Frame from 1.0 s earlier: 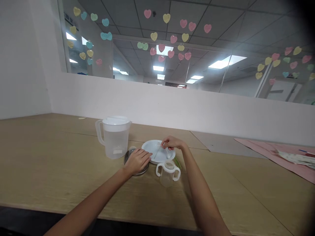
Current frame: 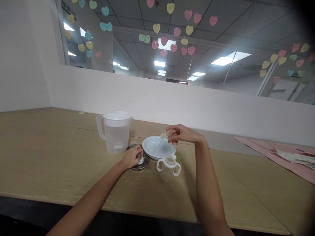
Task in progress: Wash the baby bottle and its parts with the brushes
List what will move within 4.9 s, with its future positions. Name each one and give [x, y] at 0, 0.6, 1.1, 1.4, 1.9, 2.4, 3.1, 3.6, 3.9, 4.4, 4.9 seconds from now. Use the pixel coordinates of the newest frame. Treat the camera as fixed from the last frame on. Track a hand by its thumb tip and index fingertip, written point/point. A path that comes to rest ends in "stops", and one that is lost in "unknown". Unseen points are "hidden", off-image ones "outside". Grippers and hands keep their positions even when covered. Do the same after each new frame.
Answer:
white bottle collar ring: [141, 160] [141, 154] [139, 142] [137, 142] [141, 143] [138, 143] [132, 143] [133, 143] stops
clear silicone nipple: [164, 134] [167, 148] [142, 142] [138, 142] [142, 142] [138, 142] [133, 143] [133, 144] stops
left hand: [139, 156]/[142, 157] [138, 151]/[140, 150] [136, 143]/[138, 140] [135, 143]/[137, 141] [136, 143]/[139, 138] [137, 143]/[139, 138] [134, 141]/[133, 138] stops
right hand: [170, 140]/[164, 132] [171, 149]/[165, 145] [144, 146]/[142, 140] [139, 142]/[137, 136] [143, 142]/[142, 139] [137, 142]/[138, 140] [134, 139]/[134, 139] [135, 141]/[136, 140] [135, 141]/[136, 140] [134, 142]/[133, 139] [136, 141]/[136, 139]

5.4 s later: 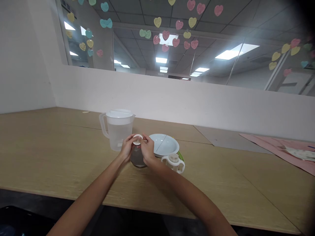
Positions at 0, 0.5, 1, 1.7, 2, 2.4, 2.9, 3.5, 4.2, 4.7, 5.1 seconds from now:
clear silicone nipple: [138, 140] [139, 140] [140, 141] [140, 141] [138, 140] [139, 140] [139, 141] [138, 140] [139, 139] [139, 138] [140, 134]

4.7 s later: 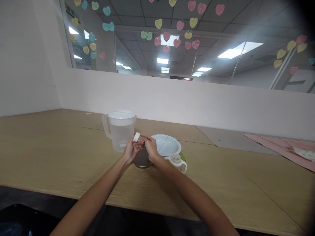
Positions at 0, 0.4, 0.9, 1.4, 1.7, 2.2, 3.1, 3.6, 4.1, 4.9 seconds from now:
white bottle collar ring: [137, 137] [141, 138] [141, 139] [145, 143] [145, 143] [145, 140] [169, 136] [175, 156] [173, 157] [170, 159]
clear silicone nipple: [141, 138] [142, 135] [142, 134] [146, 139] [146, 139] [147, 138] [170, 131] [176, 152] [174, 152] [171, 155]
baby bottle with white handles: [176, 165] [176, 165] [176, 165] [176, 165] [176, 165] [176, 165] [176, 165] [176, 167] [174, 167] [170, 170]
left hand: [137, 138]/[142, 139] [137, 135]/[143, 135] [137, 135]/[145, 138] [142, 139]/[149, 141] [142, 139]/[149, 142] [146, 144]/[146, 137] [156, 155]/[156, 145] [166, 167]/[168, 159] [164, 166]/[167, 159] [159, 162]/[163, 158]
right hand: [144, 137]/[141, 136] [144, 133]/[143, 133] [146, 129]/[144, 131] [146, 138]/[146, 140] [147, 137]/[147, 140] [148, 140]/[146, 139] [170, 130]/[168, 129] [180, 150]/[174, 150] [178, 149]/[168, 152] [170, 152]/[165, 154]

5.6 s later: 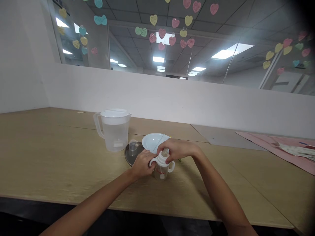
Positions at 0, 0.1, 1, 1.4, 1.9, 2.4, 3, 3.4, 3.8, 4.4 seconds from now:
white bottle collar ring: [163, 157] [164, 157] [163, 157] [163, 157] [163, 156] [159, 157] [157, 158] [159, 157] stops
left hand: [153, 162]/[158, 159] [153, 162]/[158, 159] [152, 161]/[158, 158] [153, 161]/[157, 158] [152, 160]/[157, 157] [150, 160]/[154, 159] [148, 159]/[152, 157] [149, 158]/[153, 156] [151, 159]/[153, 158] [160, 170]/[157, 159]
right hand: [168, 162]/[159, 155] [170, 160]/[158, 158] [159, 156]/[157, 144] [163, 152]/[158, 144] [161, 163]/[157, 148] [152, 157]/[159, 149] [150, 150]/[159, 148] [154, 162]/[155, 154] [163, 162]/[155, 156] [162, 162]/[154, 155]

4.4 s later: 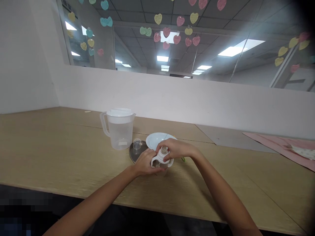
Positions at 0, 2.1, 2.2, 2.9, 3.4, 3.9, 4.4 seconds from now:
clear bottle cap: [137, 146] hidden hidden [142, 139] [165, 148] [164, 152] [164, 152]

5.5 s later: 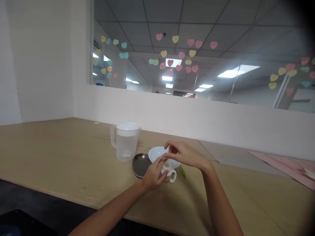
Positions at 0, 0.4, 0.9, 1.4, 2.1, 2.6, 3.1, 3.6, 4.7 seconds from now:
clear bottle cap: [167, 162] [166, 162] [167, 162] [168, 161] [169, 158] [174, 149] hidden hidden hidden
left hand: [166, 172]/[167, 158] [166, 170]/[165, 155] [168, 172]/[164, 155] [170, 178]/[166, 155] [170, 176]/[164, 152] [169, 176]/[166, 156] [169, 176]/[167, 158] [170, 177]/[163, 152] [171, 178]/[164, 154]
right hand: [166, 154]/[167, 152] [165, 165]/[166, 159] [166, 166]/[165, 157] [170, 172]/[163, 158] [168, 166]/[162, 156] [175, 155]/[175, 146] [170, 147]/[168, 147] [164, 170]/[169, 165] [170, 159]/[171, 159]

